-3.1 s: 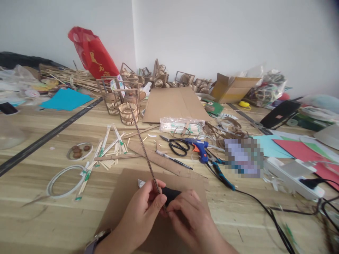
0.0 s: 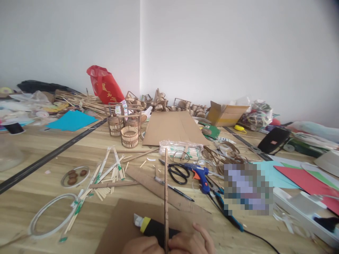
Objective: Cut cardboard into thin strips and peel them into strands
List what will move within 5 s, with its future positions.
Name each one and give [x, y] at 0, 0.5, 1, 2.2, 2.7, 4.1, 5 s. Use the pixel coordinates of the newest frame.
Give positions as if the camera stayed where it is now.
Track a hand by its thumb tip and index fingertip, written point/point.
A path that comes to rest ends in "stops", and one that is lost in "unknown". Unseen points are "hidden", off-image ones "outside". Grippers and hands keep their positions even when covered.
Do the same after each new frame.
thin brown cardboard strip: hidden hidden [163, 213] [168, 217] [168, 217] [170, 211] [168, 213]

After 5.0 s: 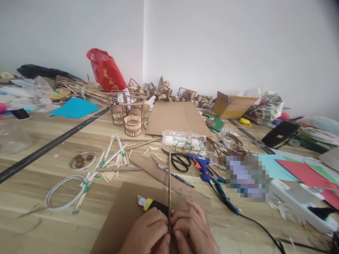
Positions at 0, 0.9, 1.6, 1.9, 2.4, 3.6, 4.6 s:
thin brown cardboard strip: [169, 196] [173, 191] [171, 194] [170, 195] [169, 197] [176, 195] [175, 192]
left hand: [164, 229]/[168, 242] [164, 229]/[169, 239] [166, 235]/[170, 241] [165, 236]/[171, 242] [170, 243]/[170, 236] [165, 235]/[170, 241] [165, 233]/[165, 241]
right hand: [179, 222]/[176, 234] [171, 233]/[169, 230] [180, 228]/[176, 234] [181, 228]/[179, 234] [179, 233]/[174, 241] [180, 229]/[177, 238] [180, 231]/[175, 237]

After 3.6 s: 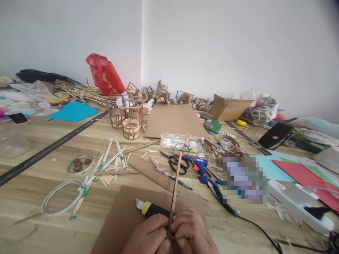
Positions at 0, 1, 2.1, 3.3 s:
thin brown cardboard strip: [174, 198] [173, 195] [172, 195] [164, 205]
left hand: [163, 238]/[168, 245] [163, 237]/[163, 245] [170, 241]/[167, 243] unknown
right hand: [178, 232]/[175, 240] [178, 234]/[172, 240] [171, 244]/[172, 246] [179, 234]/[179, 235]

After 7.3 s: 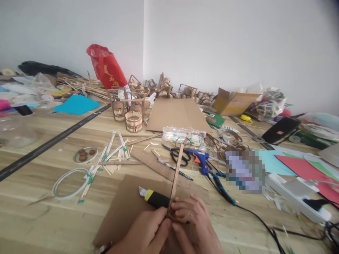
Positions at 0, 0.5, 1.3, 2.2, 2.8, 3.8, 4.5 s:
thin brown cardboard strip: [174, 189] [171, 192] [171, 192] [172, 192] [174, 189] [171, 196] [173, 185]
left hand: [171, 220]/[171, 232] [171, 222]/[172, 240] [174, 218]/[170, 236] [172, 221]/[176, 240] [170, 217]/[171, 237] [174, 227]/[178, 238] [174, 218]/[175, 229]
right hand: [177, 216]/[175, 218] [182, 216]/[177, 222] [183, 219]/[177, 225] [184, 214]/[178, 218] [180, 220]/[182, 203] [180, 213]/[176, 213] [176, 219]/[172, 223]

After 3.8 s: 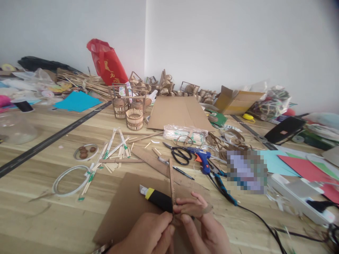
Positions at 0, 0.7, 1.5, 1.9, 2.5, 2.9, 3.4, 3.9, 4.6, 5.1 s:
thin brown cardboard strip: [173, 195] [175, 184] [175, 190] [172, 195] [173, 187] [173, 192] [171, 195] [172, 188] [172, 195] [172, 189]
left hand: [175, 227]/[179, 237] [175, 217]/[176, 228] [175, 222]/[172, 237] [177, 224]/[170, 240] [175, 220]/[175, 231] [177, 221]/[172, 238] [180, 226]/[178, 234] [177, 216]/[175, 230] [180, 222]/[170, 242] [177, 218]/[173, 229]
right hand: [182, 213]/[178, 213] [177, 218]/[173, 223] [183, 214]/[179, 219] [182, 217]/[178, 217] [179, 215]/[175, 220] [181, 215]/[178, 218] [180, 217]/[179, 219] [180, 214]/[177, 220] [181, 216]/[177, 212] [179, 218]/[177, 224]

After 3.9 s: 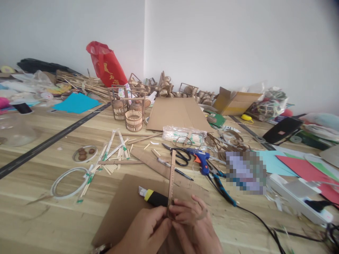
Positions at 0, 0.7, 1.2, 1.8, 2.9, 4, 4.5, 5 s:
thin brown cardboard strip: [171, 189] [171, 196] [171, 191] [172, 194] stops
left hand: [176, 217]/[174, 232] [179, 223]/[169, 244] [176, 220]/[172, 231] [179, 220]/[169, 238] [178, 217]/[174, 232] [177, 216]/[174, 233] [176, 217]/[176, 226] [179, 217]/[175, 232]
right hand: [179, 216]/[175, 222] [180, 217]/[176, 213] [178, 220]/[176, 226] [178, 216]/[176, 219] stops

